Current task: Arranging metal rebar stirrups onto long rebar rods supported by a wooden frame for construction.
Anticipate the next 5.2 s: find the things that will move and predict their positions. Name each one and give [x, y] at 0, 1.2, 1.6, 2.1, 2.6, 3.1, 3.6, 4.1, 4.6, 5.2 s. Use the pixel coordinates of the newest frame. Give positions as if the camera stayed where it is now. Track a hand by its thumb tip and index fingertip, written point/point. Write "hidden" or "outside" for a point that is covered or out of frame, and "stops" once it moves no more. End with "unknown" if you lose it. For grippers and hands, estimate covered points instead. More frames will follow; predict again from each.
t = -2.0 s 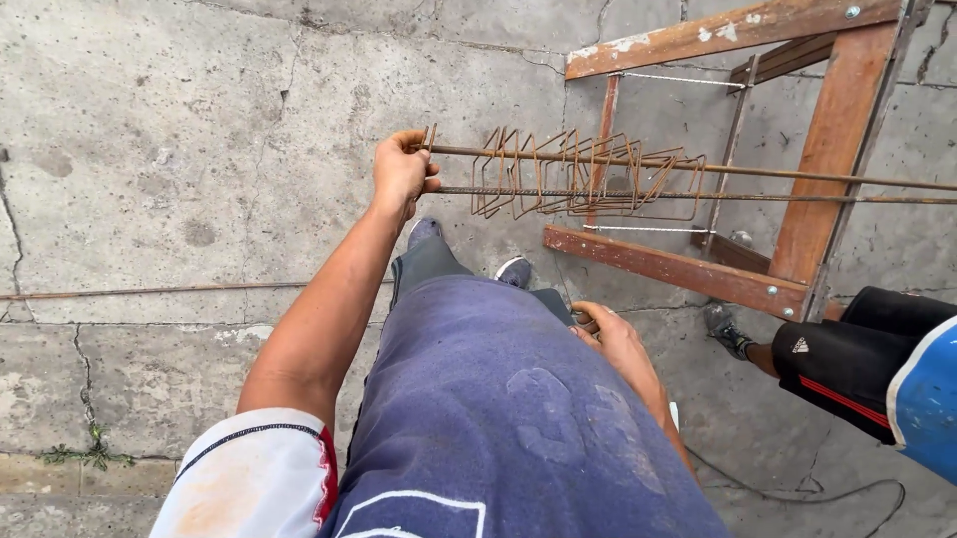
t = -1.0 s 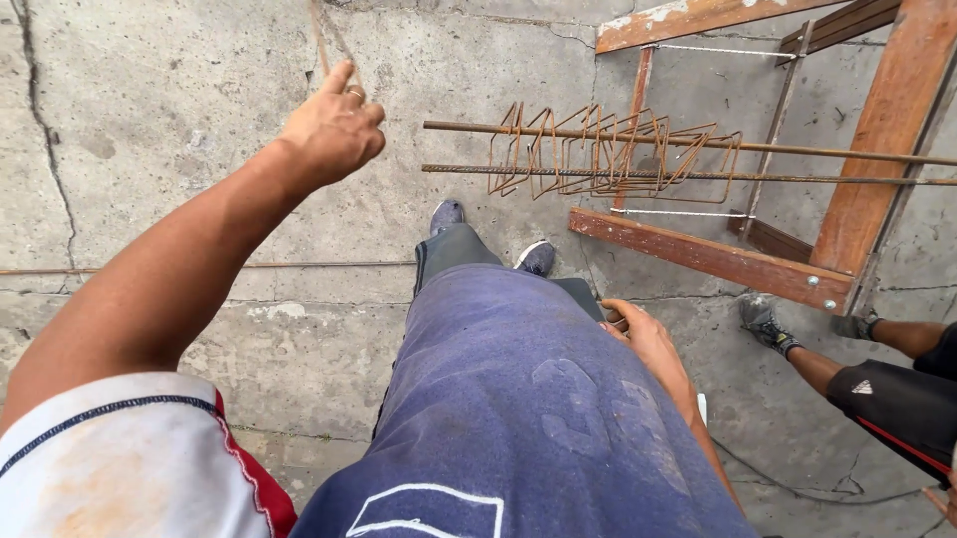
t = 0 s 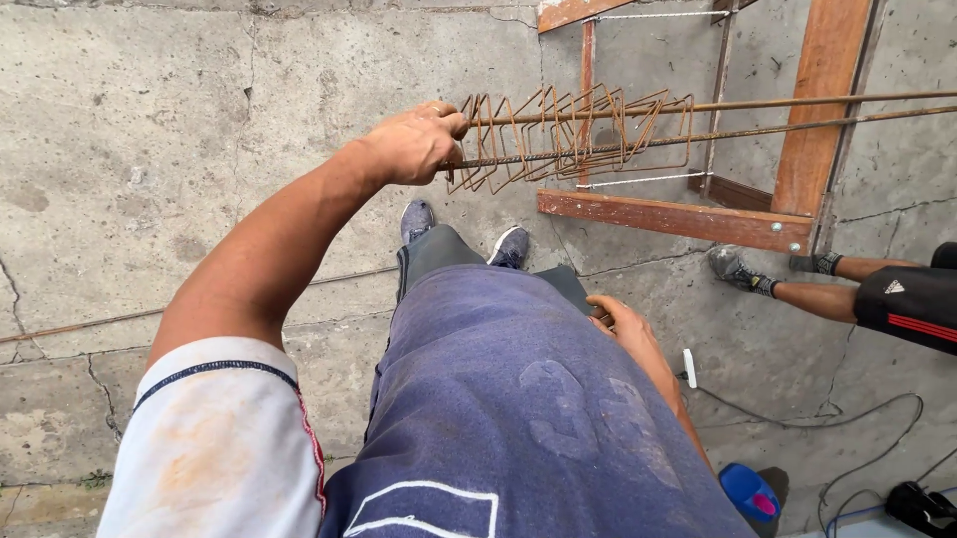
bunch of rusty stirrups: [598, 131] [598, 131] [598, 131] [598, 133] [606, 131] [631, 129] [624, 135] [618, 138] [615, 146] [607, 147]
left hand: [440, 150]/[439, 162] [530, 147]/[467, 101] [556, 172]/[545, 150] [575, 144]/[539, 94] [646, 129]/[599, 97] [712, 132]/[651, 110] [702, 154]/[664, 109] [661, 129]/[639, 139] [644, 141]/[641, 142] [633, 148]/[627, 127]
right hand: [589, 322]/[586, 301] [694, 221]/[694, 201] [699, 145]/[706, 135] [685, 142]/[721, 96] [661, 142]/[685, 90] [658, 134]/[692, 90] [655, 128]/[686, 92] [660, 128]/[681, 94] [660, 138]/[673, 93] [659, 139]/[660, 88]

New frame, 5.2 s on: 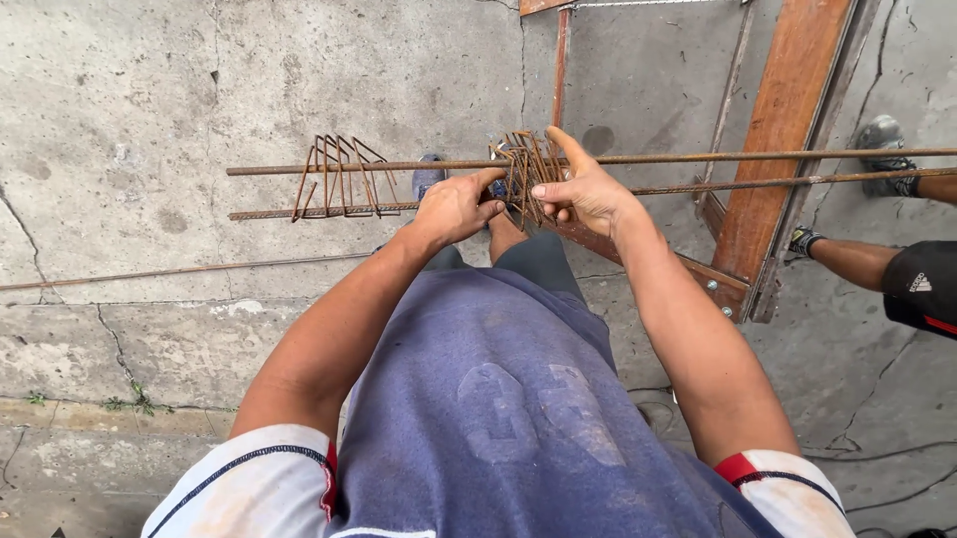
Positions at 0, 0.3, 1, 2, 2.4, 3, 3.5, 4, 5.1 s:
bunch of rusty stirrups: [528, 176] [522, 175] [503, 194] [766, 162] [951, 180] [905, 133] stops
long rusty rebar rod: [591, 160] [591, 160] [578, 185] [750, 151] [812, 156] [790, 142] [673, 140] [633, 135] [562, 135]
long dark ribbed rebar rod: [591, 194] [591, 194] [581, 212] [724, 195] [777, 200] [763, 178] [663, 169] [628, 166] [571, 168]
left hand: [497, 204]/[503, 176] [499, 212]/[488, 153] [505, 231]/[491, 196] [531, 219]/[507, 165] [530, 234]/[501, 180] [516, 209]/[494, 167] [490, 189]/[476, 152] [493, 180]/[485, 133] [492, 139]/[498, 136]
right hand: [530, 196]/[554, 130] [526, 190]/[548, 129] [514, 218]/[524, 146] [927, 171]/[892, 112] outside outside [888, 239]/[890, 222] [725, 234]/[767, 192] [610, 210]/[631, 140]

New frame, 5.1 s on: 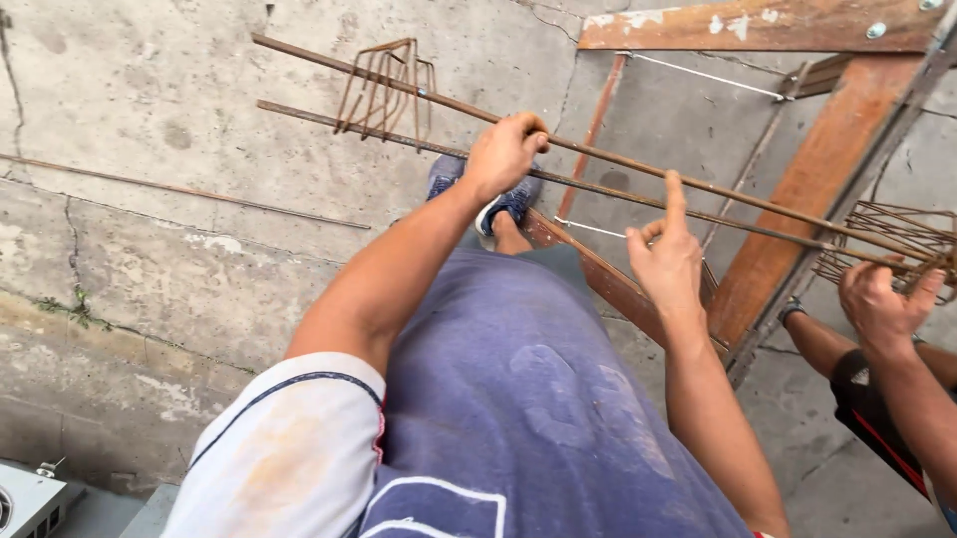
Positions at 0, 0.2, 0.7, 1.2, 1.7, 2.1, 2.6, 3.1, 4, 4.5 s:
long rusty rebar rod: [606, 155] [601, 154] [590, 147] [668, 170] [731, 189] [739, 191] [735, 193] [704, 186] [752, 202] [775, 216]
long dark ribbed rebar rod: [606, 190] [606, 190] [606, 190] [606, 190] [698, 221] [701, 227] [704, 224] [679, 218] [558, 171] [558, 171]
left hand: [544, 137]/[550, 137] [545, 136]/[551, 137] [542, 132]/[549, 136] [529, 129]/[535, 136] [524, 132]/[533, 133] [510, 129]/[520, 139] [453, 113]/[461, 114] [449, 107]/[454, 111] [437, 117]/[428, 119] [404, 135]/[397, 133]
right hand: [634, 235]/[673, 175] [555, 220]/[576, 153] [533, 193]/[534, 150] [721, 226]/[700, 230] [770, 212]/[757, 213] [745, 208]/[742, 203] [698, 196]/[696, 191] [685, 194]/[681, 193] [809, 234]/[790, 215] [809, 215]/[804, 227]

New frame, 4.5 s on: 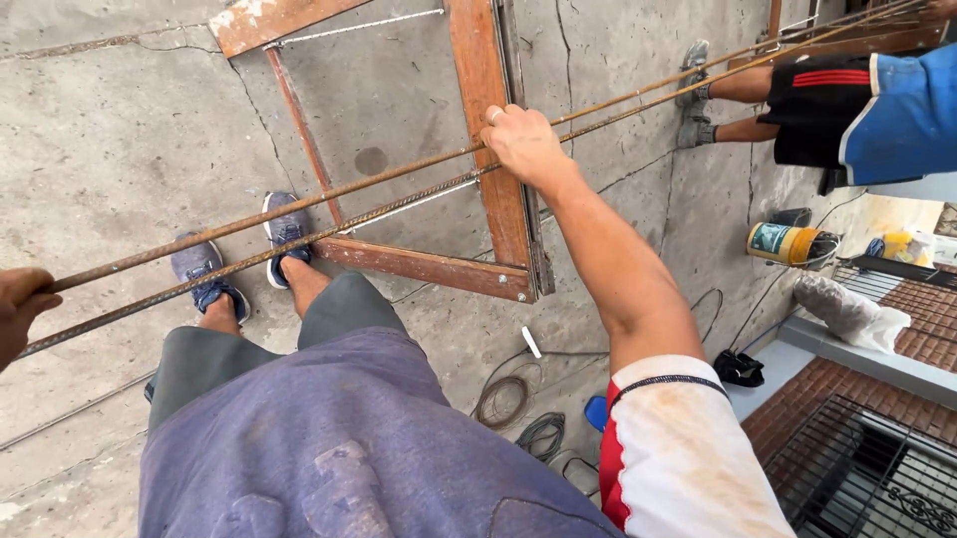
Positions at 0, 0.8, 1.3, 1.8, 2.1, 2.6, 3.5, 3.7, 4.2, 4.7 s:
long rusty rebar rod: [478, 146] [472, 124] [196, 193] [170, 202] [149, 221] [172, 214] [134, 214] [193, 202] [245, 188] [278, 180]
left hand: [66, 293]/[54, 297] [37, 257]/[17, 271] [21, 257]/[17, 258] [32, 244]/[39, 250] outside outside outside outside outside outside
right hand: [497, 135]/[501, 146] [477, 111]/[487, 131] [438, 149]/[420, 116] [267, 199]/[239, 177] [262, 205]/[233, 179] [256, 198]/[226, 176] [237, 175]/[220, 178] [253, 187]/[221, 184] [236, 208]/[196, 186] [229, 261]/[224, 254]

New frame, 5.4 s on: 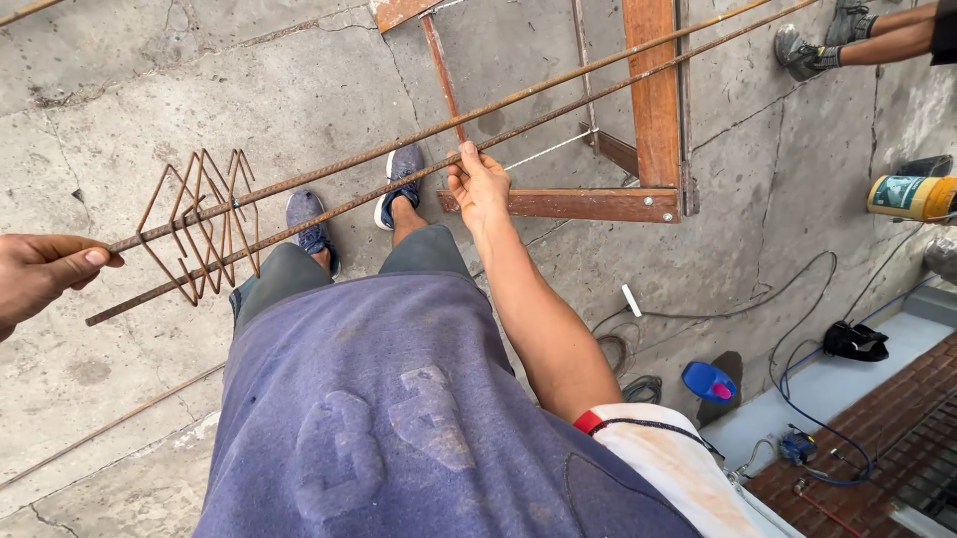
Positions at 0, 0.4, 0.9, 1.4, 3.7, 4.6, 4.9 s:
long rusty rebar rod: [456, 121] [451, 124] [440, 128] [442, 124] [477, 111] [422, 123] [468, 102]
long dark ribbed rebar rod: [456, 158] [450, 161] [446, 169] [459, 162] [478, 149] stops
rusty rectangular stirrup: hidden hidden hidden hidden hidden [172, 231] [280, 175]
left hand: [105, 253]/[115, 259] [104, 254]/[120, 263] [103, 254]/[116, 262] [105, 253]/[114, 265] [93, 244]/[115, 259] [109, 237]/[122, 244] [105, 233]/[117, 249]
right hand: [464, 142]/[461, 148] [466, 150]/[460, 141] [462, 158]/[464, 147] [460, 154]/[463, 145] [641, 57]/[641, 51] [231, 235]/[231, 246] [361, 183]/[372, 203]

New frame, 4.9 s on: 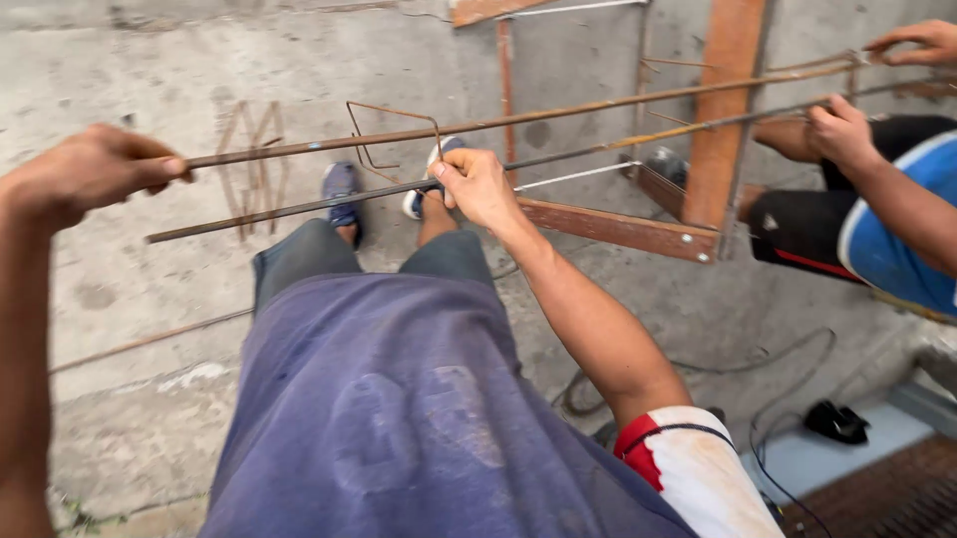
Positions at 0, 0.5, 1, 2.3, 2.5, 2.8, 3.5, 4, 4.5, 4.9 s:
rusty rectangular stirrup: [233, 167] [233, 167] [233, 167] [233, 167] [233, 167] [233, 167] [233, 167] [236, 175] [332, 178] [323, 155]
long rusty rebar rod: [553, 112] [558, 116] [548, 116] [543, 118] [533, 115] [531, 118] [487, 124] [483, 125] [495, 123] [497, 122]
rusty rectangular stirrup: [393, 140] [612, 114] [564, 120] stops
rusty rectangular stirrup: hidden hidden hidden [377, 139] [404, 156] [465, 139] [407, 153] stops
right hand: [437, 168]/[444, 190] [609, 135]/[600, 143] [602, 126]/[607, 124] [392, 157]/[394, 176] [450, 162]/[444, 158] [493, 153]/[486, 156] [415, 171]/[409, 165] [233, 215]/[234, 223] [324, 198]/[331, 212] [345, 191]/[337, 182]

